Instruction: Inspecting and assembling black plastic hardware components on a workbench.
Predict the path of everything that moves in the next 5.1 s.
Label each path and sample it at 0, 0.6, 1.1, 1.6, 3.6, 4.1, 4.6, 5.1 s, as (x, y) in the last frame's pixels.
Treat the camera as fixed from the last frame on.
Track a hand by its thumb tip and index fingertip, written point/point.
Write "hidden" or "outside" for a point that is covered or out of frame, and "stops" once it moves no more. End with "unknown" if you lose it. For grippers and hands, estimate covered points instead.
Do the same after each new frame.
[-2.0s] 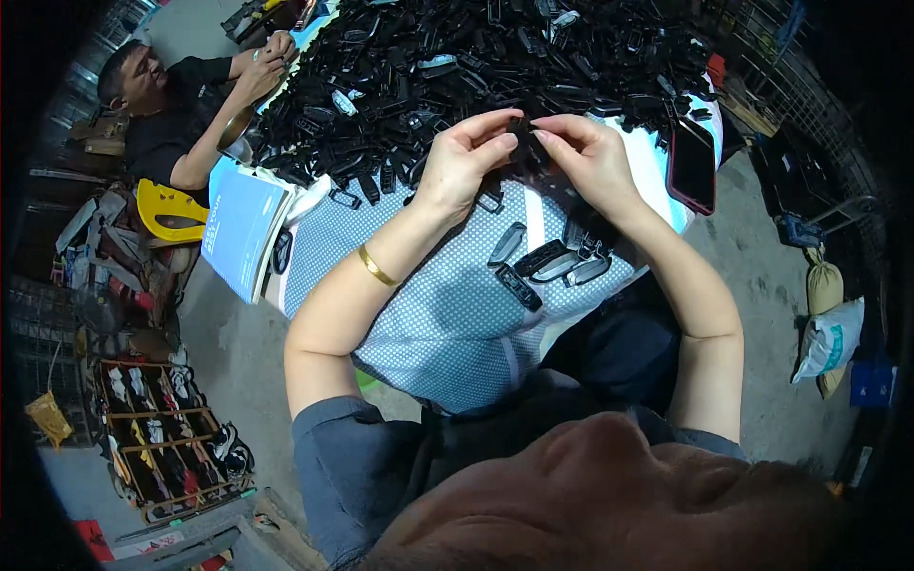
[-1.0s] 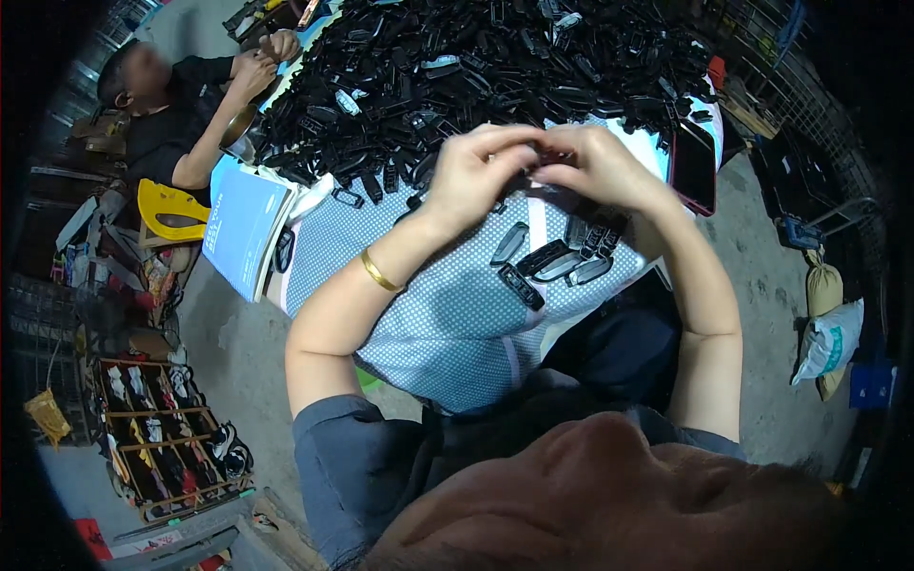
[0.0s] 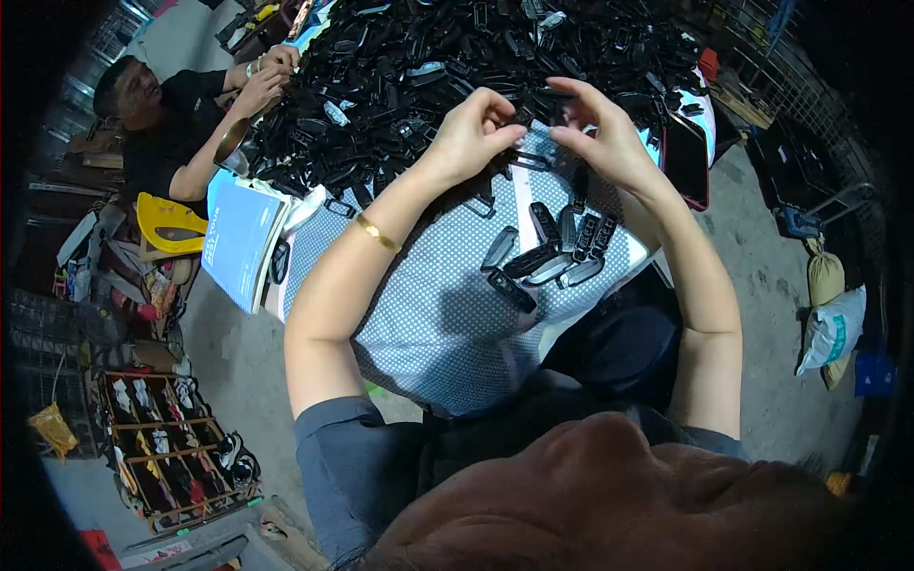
black key fob shell: (523, 117) (509, 121) (509, 122) (510, 132) (518, 229) stops
black key fob shell: hidden hidden hidden hidden (504, 124) (514, 134) (526, 187) (536, 233)
left hand: (521, 132)/(512, 113) (508, 132)/(506, 112) (510, 130)/(511, 110) (502, 125)/(518, 108) (498, 133)/(503, 107) (501, 127)/(511, 98) (532, 170)/(542, 146) (474, 128)/(476, 119)
right hand: (556, 131)/(551, 91) (527, 139)/(526, 115) (525, 141)/(529, 114) (514, 159)/(514, 132) (525, 140)/(513, 111) (509, 160)/(511, 144) (543, 142)/(538, 119) (583, 142)/(587, 128)

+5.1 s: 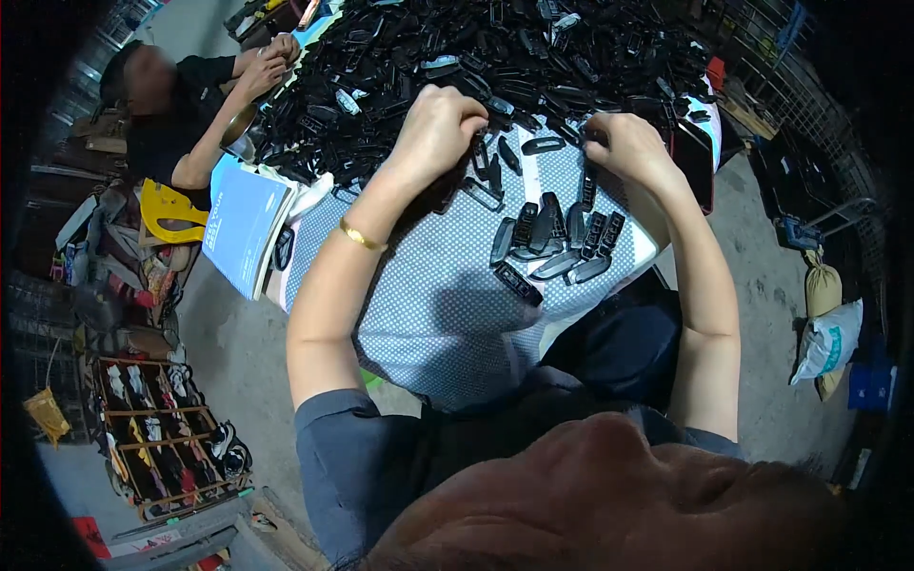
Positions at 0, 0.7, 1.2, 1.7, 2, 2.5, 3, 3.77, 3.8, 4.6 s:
black key fob shell: hidden (549, 110) (528, 114) (518, 112) (531, 116) (531, 114) (537, 134) (587, 247) stops
black key fob shell: hidden hidden hidden hidden hidden hidden hidden (510, 109) (512, 106) (538, 122)
black plastic trim frame: (588, 136) (576, 119) (544, 109) (534, 107) hidden hidden hidden hidden hidden hidden
left hand: (484, 124)/(487, 115) (533, 128)/(541, 121) (524, 129)/(528, 104) (512, 109)/(511, 87) (523, 119)/(525, 95) (519, 106)/(526, 84) (533, 123)/(546, 111) (500, 116)/(502, 99) (502, 112)/(506, 90) (529, 130)/(535, 106)
right hand: (590, 143)/(593, 129) (580, 111)/(563, 92) (562, 117)/(548, 99) (549, 120)/(534, 107) (549, 117)/(540, 102) (529, 134)/(531, 116) (540, 157)/(542, 135) (562, 151)/(555, 127) (563, 149)/(556, 122) (550, 121)/(545, 118)

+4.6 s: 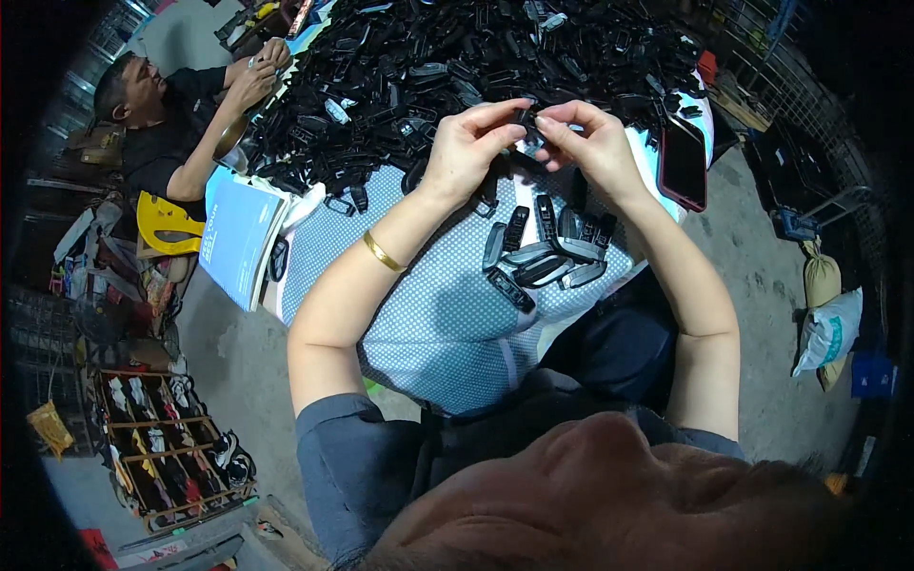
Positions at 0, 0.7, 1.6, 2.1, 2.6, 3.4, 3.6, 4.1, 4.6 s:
black key fob shell: (527, 124) (528, 128) (589, 258) (589, 258) (589, 258) (589, 258) (589, 258) (589, 258) hidden
black key fob shell: hidden hidden (499, 122) (512, 121) (515, 124) (531, 128) (535, 140) (545, 168) (552, 193)
black plastic trim frame: hidden hidden (561, 123) (529, 108) (525, 119) hidden hidden hidden hidden
left hand: (518, 132)/(525, 107) (514, 119)/(528, 104) (490, 128)/(496, 115) (501, 107)/(516, 101) (503, 106)/(522, 105) (519, 116)/(532, 101) (556, 172)/(566, 142) (571, 226)/(587, 190) (541, 108)/(545, 88)
right hand: (540, 123)/(534, 120) (524, 148)/(530, 125) (553, 130)/(551, 106) (539, 116)/(528, 117) (534, 124)/(527, 121) (525, 146)/(534, 131) (557, 147)/(552, 125) (575, 155)/(571, 138) (585, 148)/(567, 125)

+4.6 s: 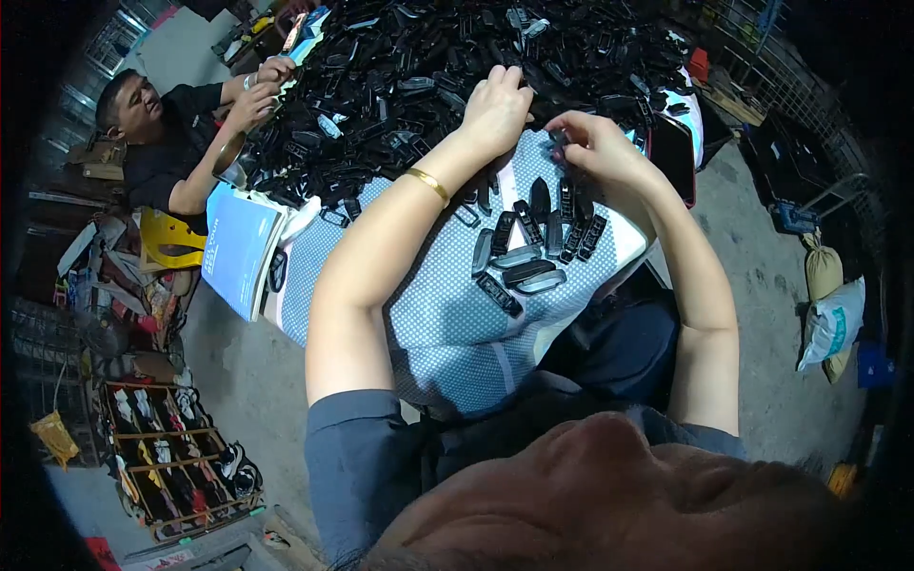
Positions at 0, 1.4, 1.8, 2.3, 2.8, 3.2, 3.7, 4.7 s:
black key fob shell: (524, 97) (502, 124) (511, 136) (541, 169) (564, 198) (564, 198) (564, 198) hidden
black key fob shell: hidden hidden hidden hidden (548, 120) (513, 123) (517, 126) hidden
black plastic trim frame: hidden hidden hidden (576, 125) (579, 113) (529, 120) hidden hidden
left hand: (523, 115)/(526, 95) (500, 125)/(500, 99) (500, 129)/(516, 112) (559, 203)/(567, 186) (539, 135)/(542, 115) (502, 121)/(507, 99) (507, 134)/(515, 110) (550, 188)/(561, 165)
right hand: (568, 151)/(550, 130) (515, 136)/(516, 123) (508, 157)/(517, 141) (598, 139)/(578, 127) (573, 125)/(561, 97) (542, 120)/(529, 107) (530, 127)/(522, 118) (569, 137)/(549, 110)

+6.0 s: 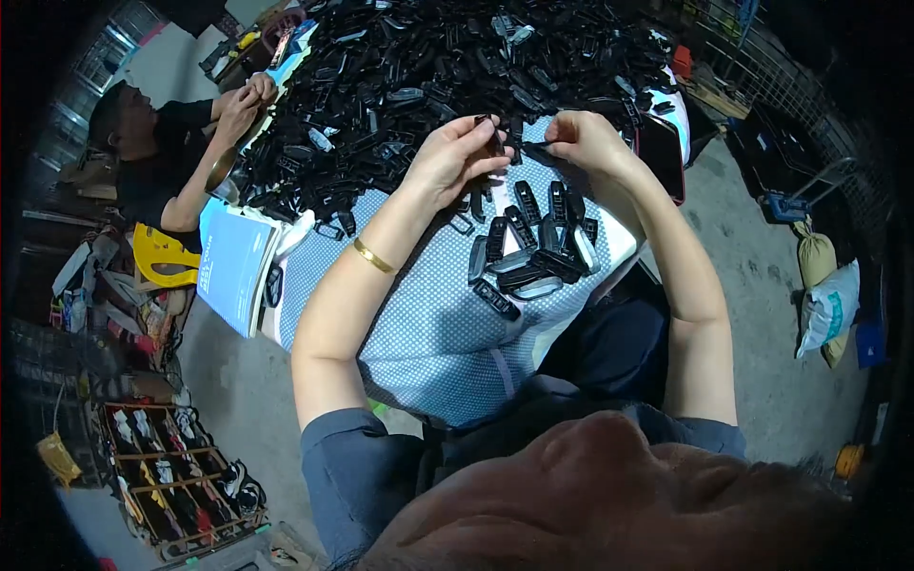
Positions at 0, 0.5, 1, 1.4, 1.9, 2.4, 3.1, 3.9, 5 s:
black key fob shell: (493, 136) (516, 144) (505, 137) (503, 130) (510, 133) hidden hidden hidden hidden
black key fob shell: hidden hidden hidden hidden hidden hidden (510, 137) (497, 149) (501, 132)
black plastic trim frame: hidden hidden hidden hidden hidden hidden (529, 133) (535, 172) hidden
left hand: (494, 124)/(497, 124) (508, 148)/(512, 125) (506, 145)/(505, 125) (488, 124)/(494, 107) (494, 126)/(506, 108) (534, 180)/(539, 165) (508, 146)/(510, 131) (492, 150)/(494, 134) (488, 121)/(503, 108)
right hand: (548, 149)/(547, 135) (526, 135)/(516, 102) (527, 136)/(518, 124) (513, 139)/(516, 112) (508, 155)/(512, 131) (545, 156)/(536, 136) (536, 125)/(525, 104) (552, 176)/(544, 159) (496, 154)/(503, 139)

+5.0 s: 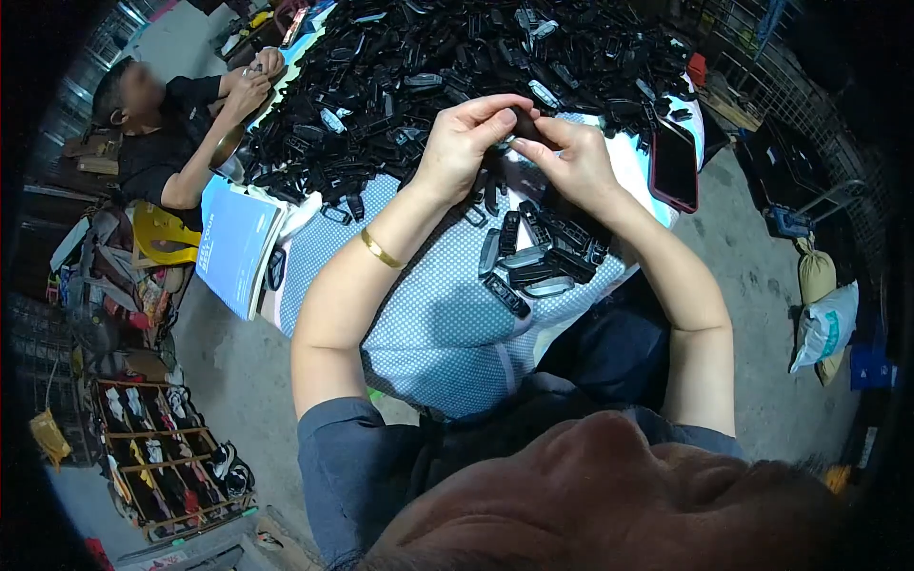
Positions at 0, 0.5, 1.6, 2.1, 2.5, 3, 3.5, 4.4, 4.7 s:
black key fob shell: (523, 126) (576, 241) hidden hidden hidden hidden hidden hidden hidden
black key fob shell: hidden hidden (507, 126) (509, 117) (511, 117) (521, 125) (519, 145) (545, 249) (545, 249)
black key fob shell: hidden hidden hidden hidden hidden hidden hidden (465, 133) (486, 140)
black plastic trim frame: hidden hidden (519, 136) (539, 105) hidden hidden hidden hidden hidden
left hand: (511, 113)/(526, 101) (571, 249)/(580, 223) (521, 156)/(525, 116) (512, 119)/(518, 105) (515, 123)/(513, 100) (508, 107)/(521, 92) (522, 125)/(536, 109) (464, 137)/(458, 114) (475, 145)/(477, 128)
right hand: (515, 147)/(523, 133) (513, 182)/(506, 168) (523, 147)/(520, 126) (549, 110)/(547, 89) (526, 139)/(515, 94) (519, 143)/(521, 118) (528, 161)/(525, 129) (518, 142)/(514, 132) (511, 150)/(506, 144)

